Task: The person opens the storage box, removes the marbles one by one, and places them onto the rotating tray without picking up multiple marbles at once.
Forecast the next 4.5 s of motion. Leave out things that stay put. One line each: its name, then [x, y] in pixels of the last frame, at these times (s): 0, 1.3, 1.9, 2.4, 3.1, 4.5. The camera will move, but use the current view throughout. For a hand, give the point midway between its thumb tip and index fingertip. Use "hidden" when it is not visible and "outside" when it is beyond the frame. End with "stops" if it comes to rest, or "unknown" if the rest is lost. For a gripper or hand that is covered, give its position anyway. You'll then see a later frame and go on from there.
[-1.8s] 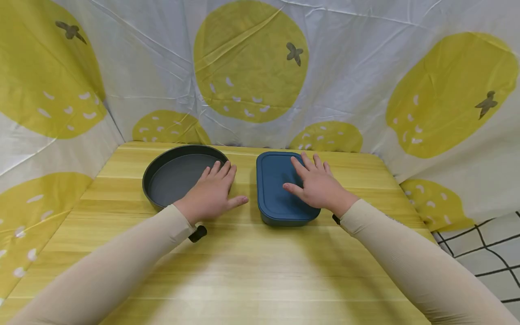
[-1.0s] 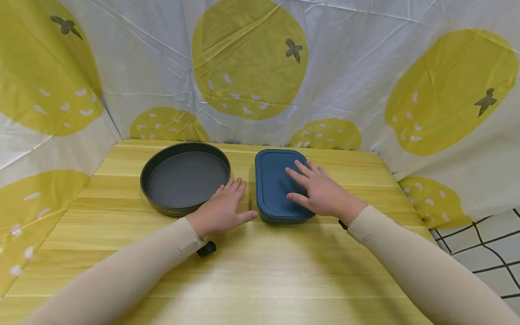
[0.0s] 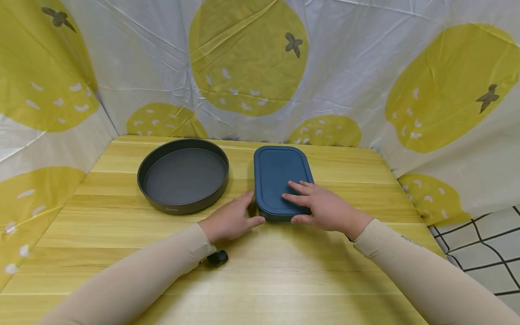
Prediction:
blue storage box lid: [284, 181] [283, 180] [283, 180] [284, 180] [284, 178] [290, 166]
right hand: [294, 211] [292, 214] [288, 214] [287, 213] [289, 211] [301, 193]

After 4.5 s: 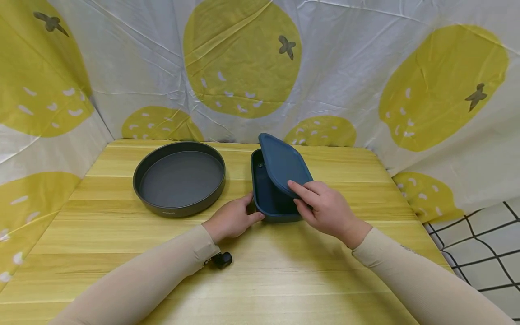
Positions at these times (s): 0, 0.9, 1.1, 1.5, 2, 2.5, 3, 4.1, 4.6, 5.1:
blue storage box lid: [286, 166] [309, 167] [311, 167] [315, 169] [321, 172] [326, 173] [331, 173] [335, 175] [337, 177] [336, 180]
right hand: [297, 193] [315, 186] [317, 188] [323, 192] [334, 187] [344, 190] [353, 186] [365, 192] [366, 197] [366, 201]

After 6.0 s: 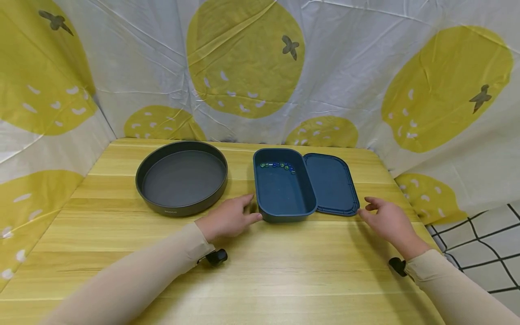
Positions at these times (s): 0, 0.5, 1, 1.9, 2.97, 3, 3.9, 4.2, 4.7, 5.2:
green glass marble: [262, 164] [262, 164] [262, 164] [262, 164] [262, 164] [262, 164] [262, 164] [262, 164] [260, 170] [259, 175]
left hand: [263, 204] [215, 176] [147, 162] [148, 170] stops
right hand: [368, 206] [366, 199] [359, 190] [338, 172] [275, 156] [274, 156] [272, 167] [272, 168] [268, 171] [265, 175]

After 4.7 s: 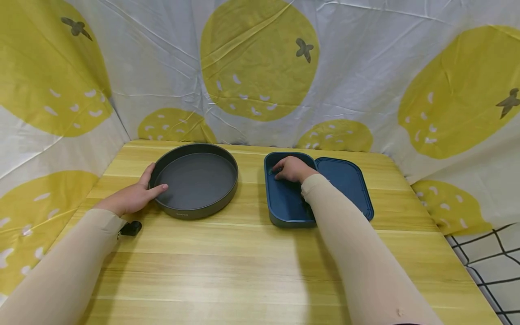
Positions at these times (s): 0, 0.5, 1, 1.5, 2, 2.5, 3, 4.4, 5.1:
green glass marble: [271, 173] [270, 179] [270, 180] [270, 177] [272, 165] [254, 158] [234, 164] [215, 169] [186, 162]
right hand: [279, 175] [275, 178] [274, 180] [274, 178] [277, 165] [258, 159] [238, 166] [220, 171] [239, 158]

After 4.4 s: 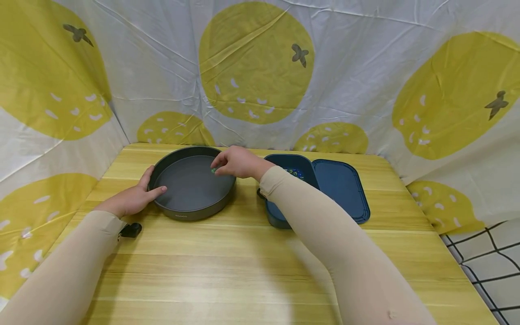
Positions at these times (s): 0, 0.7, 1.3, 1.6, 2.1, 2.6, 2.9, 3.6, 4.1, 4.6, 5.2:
green glass marble: [214, 170] [186, 162] stops
green glass marble: hidden hidden [272, 171] [272, 171] [272, 171] [268, 177] [268, 181] [268, 181] [269, 178] [271, 167] [249, 158]
right hand: [218, 173] [237, 159] [272, 165] [278, 169] [278, 174] [274, 179] [272, 181] [272, 182] [273, 179] [275, 167] [254, 159]

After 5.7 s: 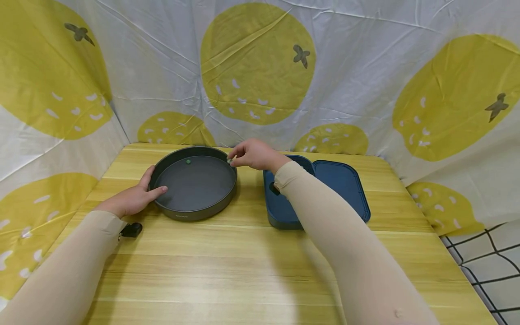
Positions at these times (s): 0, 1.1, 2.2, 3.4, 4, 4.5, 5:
green glass marble: [230, 161] [188, 164] stops
blue glass marble: hidden hidden hidden [271, 173] [270, 177] [269, 182] [268, 184]
right hand: [234, 163] [245, 160] [282, 169] [280, 176] [277, 182] stops

